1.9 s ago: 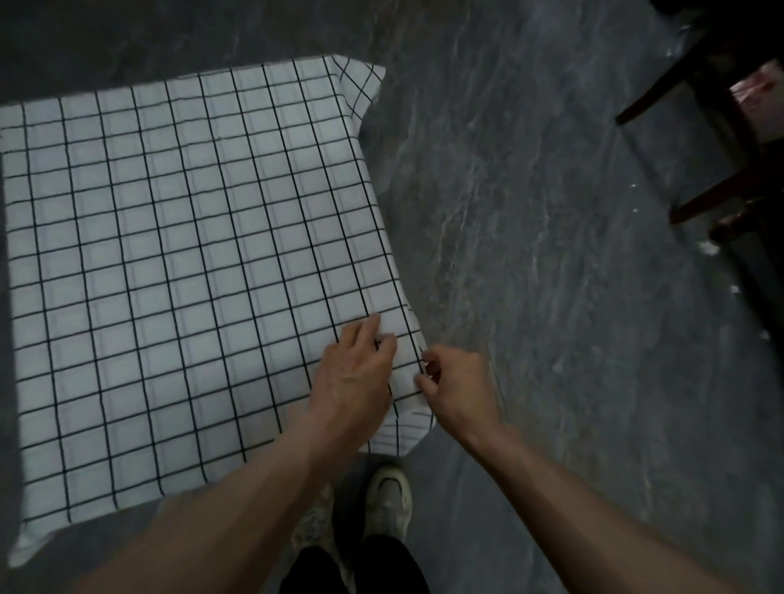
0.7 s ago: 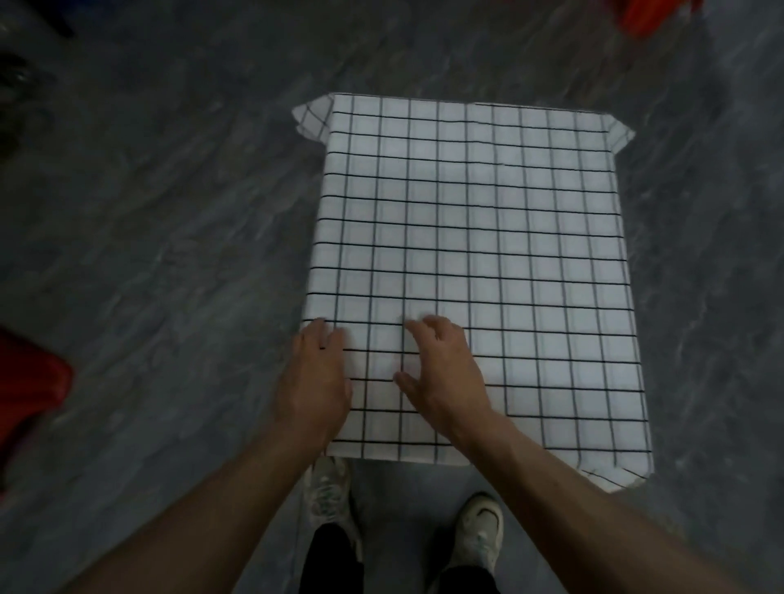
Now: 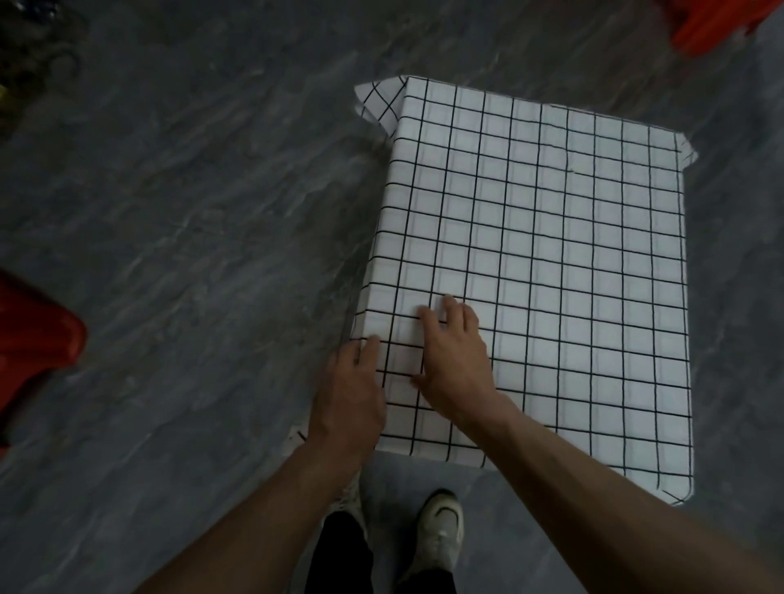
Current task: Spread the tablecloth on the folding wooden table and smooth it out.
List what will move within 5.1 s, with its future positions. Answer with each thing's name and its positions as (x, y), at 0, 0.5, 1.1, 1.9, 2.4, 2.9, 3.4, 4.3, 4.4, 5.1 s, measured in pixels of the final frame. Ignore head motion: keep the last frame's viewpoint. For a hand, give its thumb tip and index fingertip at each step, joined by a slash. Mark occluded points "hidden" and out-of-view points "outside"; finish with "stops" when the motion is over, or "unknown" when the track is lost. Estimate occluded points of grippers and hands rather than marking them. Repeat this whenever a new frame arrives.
white tablecloth with black grid: (533, 276) (534, 275) (538, 266) (533, 264) (539, 271) (532, 289) (537, 281) (527, 290) stops
left hand: (377, 385)/(371, 333) (388, 333)/(382, 285) (408, 230)/(398, 191) (422, 160)/(411, 119) (389, 279)/(393, 235) (393, 445)/(371, 389) (337, 454)/(346, 422) (466, 348)/(385, 249) (541, 344)/(397, 197) unknown
right hand: (416, 373)/(422, 305) (403, 303)/(423, 251) (422, 199)/(434, 139) (428, 188)/(434, 147) (414, 245)/(430, 189) (399, 415)/(415, 336) (392, 440)/(414, 353) (643, 419)/(728, 217) outside unknown

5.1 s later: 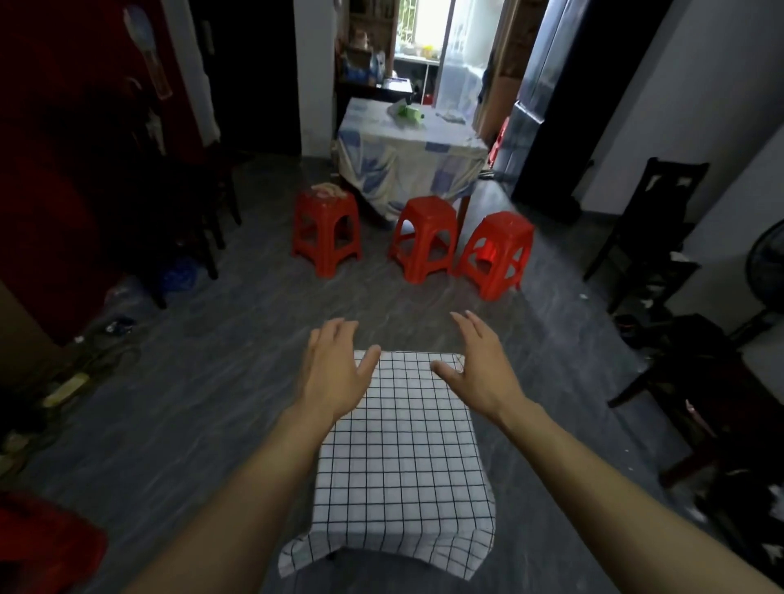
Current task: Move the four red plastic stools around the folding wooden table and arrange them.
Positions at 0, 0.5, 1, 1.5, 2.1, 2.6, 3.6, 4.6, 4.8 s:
left hand: (374, 344)/(353, 323) (405, 353)/(383, 326) (508, 388)/(477, 349) (699, 505)/(651, 445) (743, 359)/(710, 325) (709, 305)/(687, 284) (630, 202)/(617, 194) (565, 162)/(555, 157) (548, 167)/(539, 163)
right hand: (432, 361)/(455, 311) (472, 366)/(503, 318) (598, 400)/(635, 344) outside outside (778, 313)/outside (669, 205)/(678, 193) (590, 162)/(593, 154) (570, 164)/(573, 157)

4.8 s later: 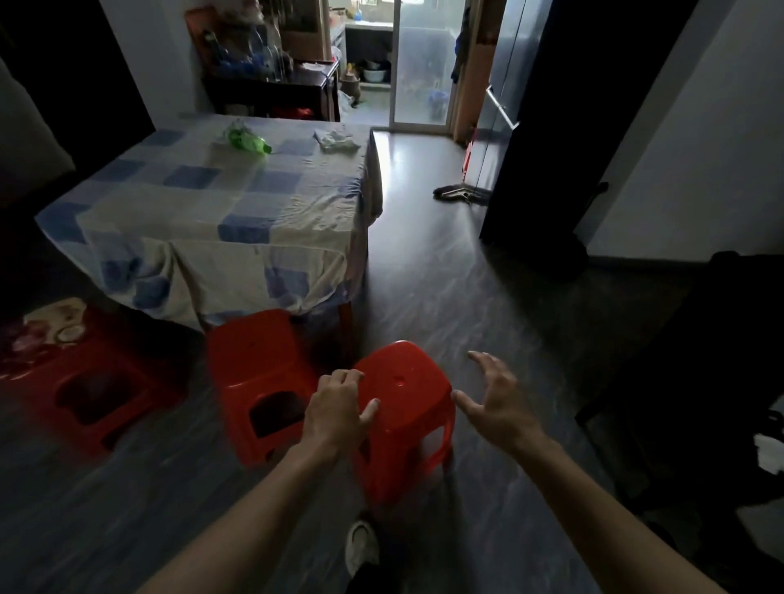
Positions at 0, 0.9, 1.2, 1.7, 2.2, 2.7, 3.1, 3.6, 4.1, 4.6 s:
red plastic stool: (401, 404) (404, 407) (403, 410) (408, 408) (429, 364) (455, 335) (422, 368) outside hidden outside
left hand: (380, 397)/(363, 369) (373, 380)/(360, 360) (375, 388)/(360, 358) (384, 383)/(359, 358) (400, 334)/(366, 305) (442, 315)/(377, 273) (416, 369)/(294, 339) unknown
right hand: (450, 392)/(472, 350) (419, 382)/(436, 368) (415, 391)/(442, 371) (417, 382)/(448, 369) (440, 335)/(479, 314) (494, 309)/(520, 264) (480, 321)/(456, 271) outside/(199, 516) unknown

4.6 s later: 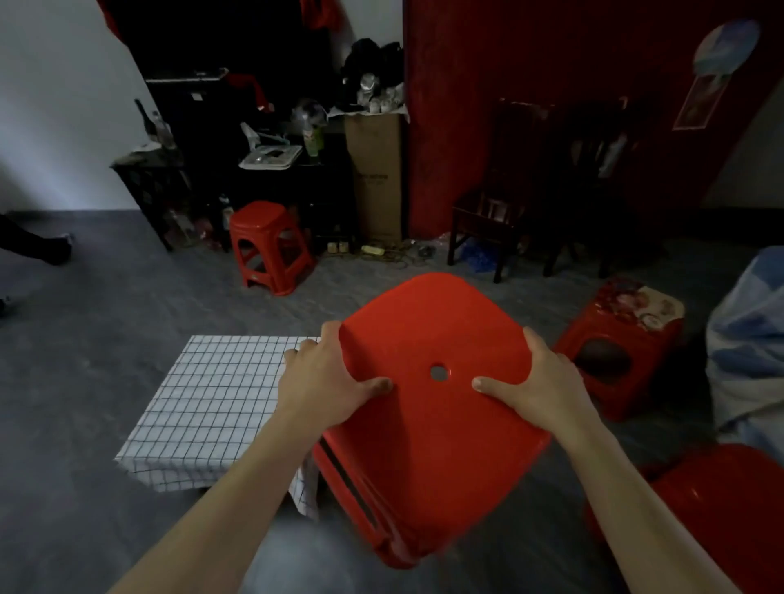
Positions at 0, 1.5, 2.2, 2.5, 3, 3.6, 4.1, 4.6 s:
red plastic stool: (432, 402) (404, 379) (391, 388) (395, 381) stops
left hand: (395, 381)/(343, 332) (385, 370)/(362, 351) (370, 381)/(349, 364) (375, 356)/(357, 343) (390, 266)/(370, 254) (474, 260)/(459, 238) (686, 335)/(664, 300) outside
right hand: (469, 377)/(523, 325) (414, 368)/(437, 350) (403, 377)/(421, 354) (407, 353)/(426, 334) (411, 277)/(434, 257) (507, 272)/(543, 251) (725, 361)/(782, 350) outside

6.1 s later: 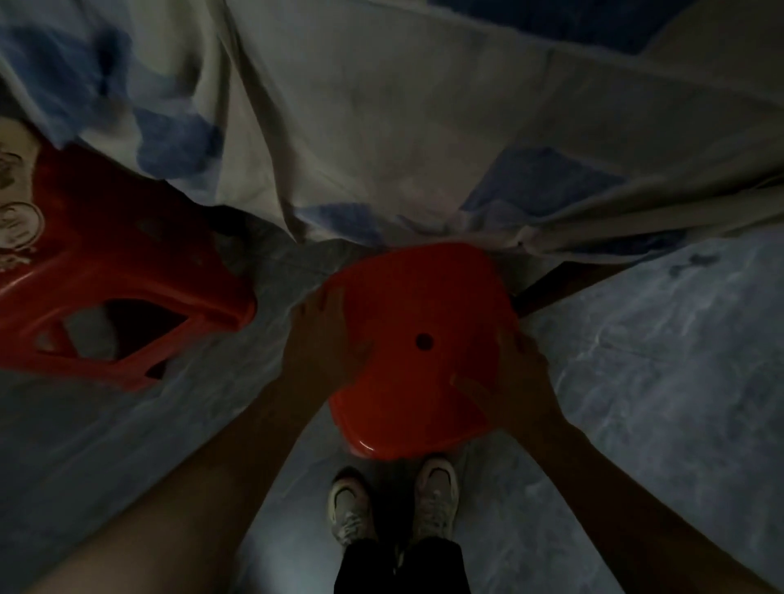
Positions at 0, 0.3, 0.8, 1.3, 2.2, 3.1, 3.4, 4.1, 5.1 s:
red plastic stool: (423, 348) (422, 351) (408, 368) (328, 419) hidden hidden hidden hidden outside
left hand: (372, 337)/(340, 280) (377, 349)/(339, 267) (361, 359)/(305, 273) outside unknown
right hand: (445, 375)/(493, 313) (442, 390)/(506, 319) (425, 411)/(513, 329) outside/(570, 376) unknown

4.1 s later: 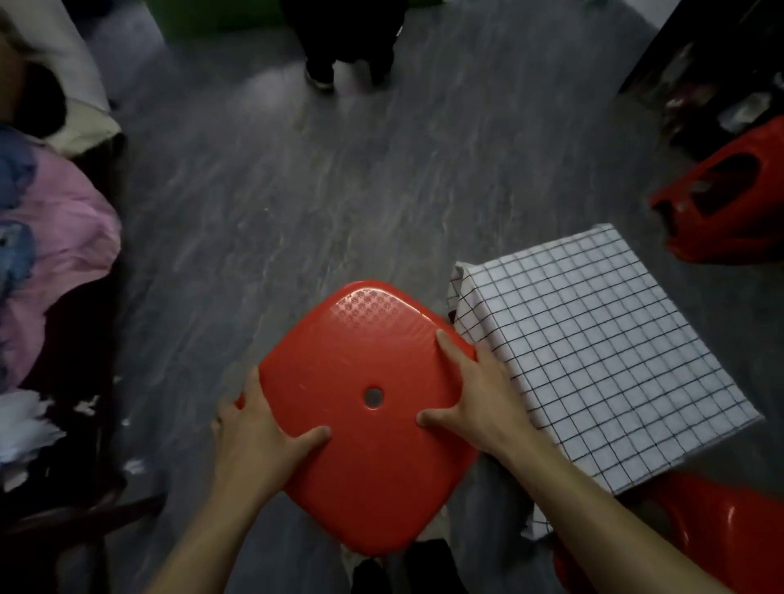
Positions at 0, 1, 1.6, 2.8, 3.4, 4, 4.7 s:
red plastic stool: (371, 410) (377, 392) (384, 394) (384, 394) hidden hidden hidden
left hand: (331, 426)/(250, 360) (353, 411)/(302, 374) (344, 380)/(313, 362) unknown
right hand: (411, 416)/(444, 322) (402, 397)/(417, 343) (396, 364)/(413, 329) unknown

